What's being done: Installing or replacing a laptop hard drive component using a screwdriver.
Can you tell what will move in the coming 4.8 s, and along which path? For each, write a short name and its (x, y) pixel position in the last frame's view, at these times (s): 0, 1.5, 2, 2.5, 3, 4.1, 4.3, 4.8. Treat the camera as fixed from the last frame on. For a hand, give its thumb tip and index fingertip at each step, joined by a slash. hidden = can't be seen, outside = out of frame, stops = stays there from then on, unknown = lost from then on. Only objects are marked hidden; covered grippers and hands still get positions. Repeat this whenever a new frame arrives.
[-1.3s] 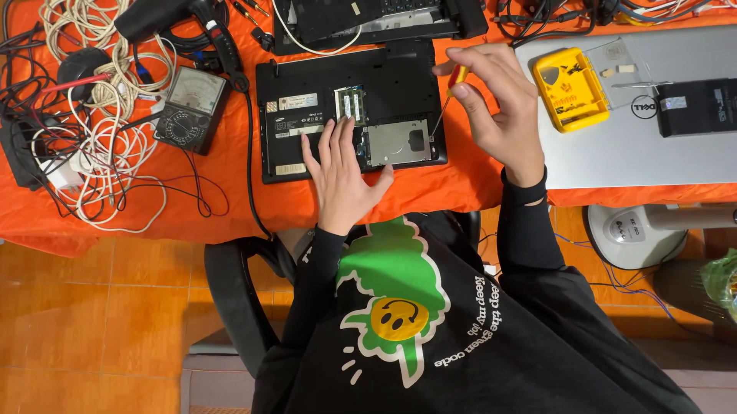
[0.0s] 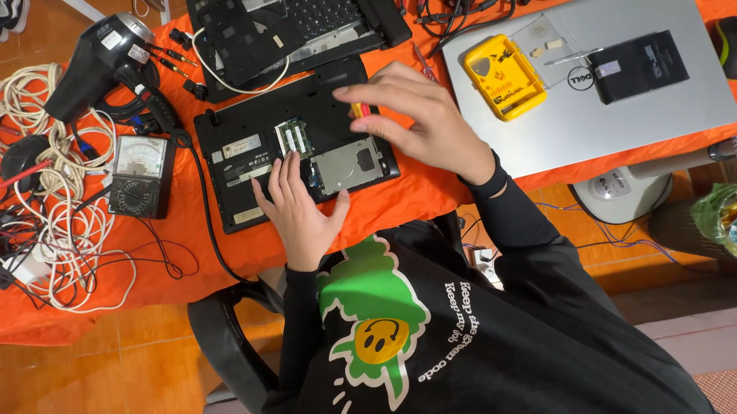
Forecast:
yellow-handled long screwdriver: (362, 113) (510, 79) (517, 73) (518, 60) (521, 55) (532, 25) (533, 27) (526, 37)
left hand: (343, 190)/(296, 156) (341, 187)/(295, 156) (334, 196)/(291, 161) stops
right hand: (355, 126)/(345, 94) (640, 65)/(627, 69) (599, 44)/(585, 50) (575, 21)/(560, 36) (573, 10)/(555, 29) outside outside outside/(590, 16)

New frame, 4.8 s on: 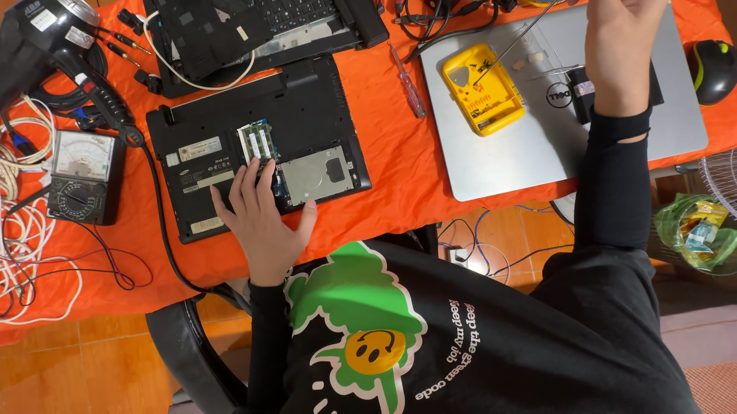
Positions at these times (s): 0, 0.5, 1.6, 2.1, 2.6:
right hand: outside/(592, 15) outside/(577, 14) outside/(604, 14) outside/(601, 6) outside/(613, 16)

